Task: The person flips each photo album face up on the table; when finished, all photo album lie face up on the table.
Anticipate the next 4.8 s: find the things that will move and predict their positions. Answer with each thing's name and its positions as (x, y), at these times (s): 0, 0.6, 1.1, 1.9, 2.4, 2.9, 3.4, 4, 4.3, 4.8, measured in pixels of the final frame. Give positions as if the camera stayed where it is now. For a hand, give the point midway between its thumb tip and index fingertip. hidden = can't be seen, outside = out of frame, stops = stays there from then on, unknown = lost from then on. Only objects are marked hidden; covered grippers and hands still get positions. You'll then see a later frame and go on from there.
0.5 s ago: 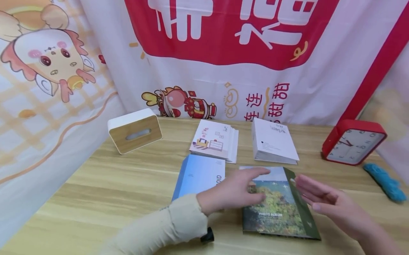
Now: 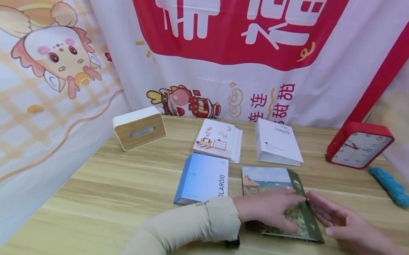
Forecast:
green photo album with landscape cover: (280, 203) (280, 203) (279, 202) (283, 192) (283, 183) (280, 179) (270, 175) (268, 174) stops
left hand: (299, 213) (301, 226) (297, 234) (301, 218) (298, 196) (280, 188) (263, 187) (259, 188) (266, 191) (272, 194)
right hand: (310, 204) (304, 216) (302, 219) (316, 205) (313, 190) (301, 182) (281, 189) (277, 190) (273, 190) (269, 187)

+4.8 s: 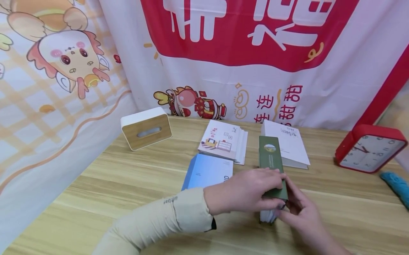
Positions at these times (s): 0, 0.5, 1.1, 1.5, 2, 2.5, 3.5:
green photo album with landscape cover: (272, 177) (265, 177) (259, 177) (256, 177) (262, 179) (262, 183) (262, 187)
left hand: (278, 197) (275, 192) (268, 190) (265, 189) (256, 186) (244, 193) (241, 207)
right hand: (275, 189) (266, 197) (267, 201) (271, 202) (279, 198) (274, 201) (266, 213)

